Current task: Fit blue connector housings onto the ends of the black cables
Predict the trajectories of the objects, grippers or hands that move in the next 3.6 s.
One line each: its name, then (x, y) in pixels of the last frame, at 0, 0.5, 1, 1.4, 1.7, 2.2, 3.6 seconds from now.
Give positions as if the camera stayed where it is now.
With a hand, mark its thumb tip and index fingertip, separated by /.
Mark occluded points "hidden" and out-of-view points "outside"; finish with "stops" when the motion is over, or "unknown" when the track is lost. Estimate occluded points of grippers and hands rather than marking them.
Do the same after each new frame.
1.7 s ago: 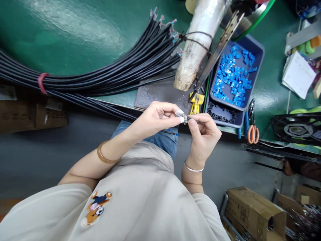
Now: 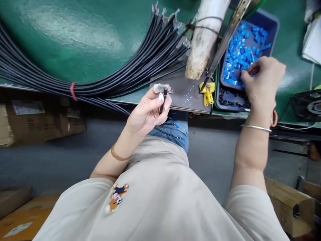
black cable with stripped wire end: (165, 94) (178, 96) (193, 100) (193, 99) (194, 99) (194, 96) (195, 92)
blue connector housing: hidden hidden (209, 102) (205, 100) (205, 99) (200, 96) (201, 92)
thin metal pick: (252, 57) (249, 54) (208, 103) (204, 102) (204, 101) (204, 100) (204, 96)
left hand: (171, 93)/(171, 89) (184, 100)/(181, 95) (198, 104)/(193, 106) (196, 104)/(193, 107) (197, 104)/(194, 107) (198, 101)/(194, 104) (196, 98)/(196, 99)
right hand: (251, 67)/(250, 83) (258, 72)/(256, 70) (215, 106)/(215, 107) (208, 107)/(210, 108) (210, 106)/(213, 105) (204, 105)/(207, 108) (205, 100)/(207, 104)

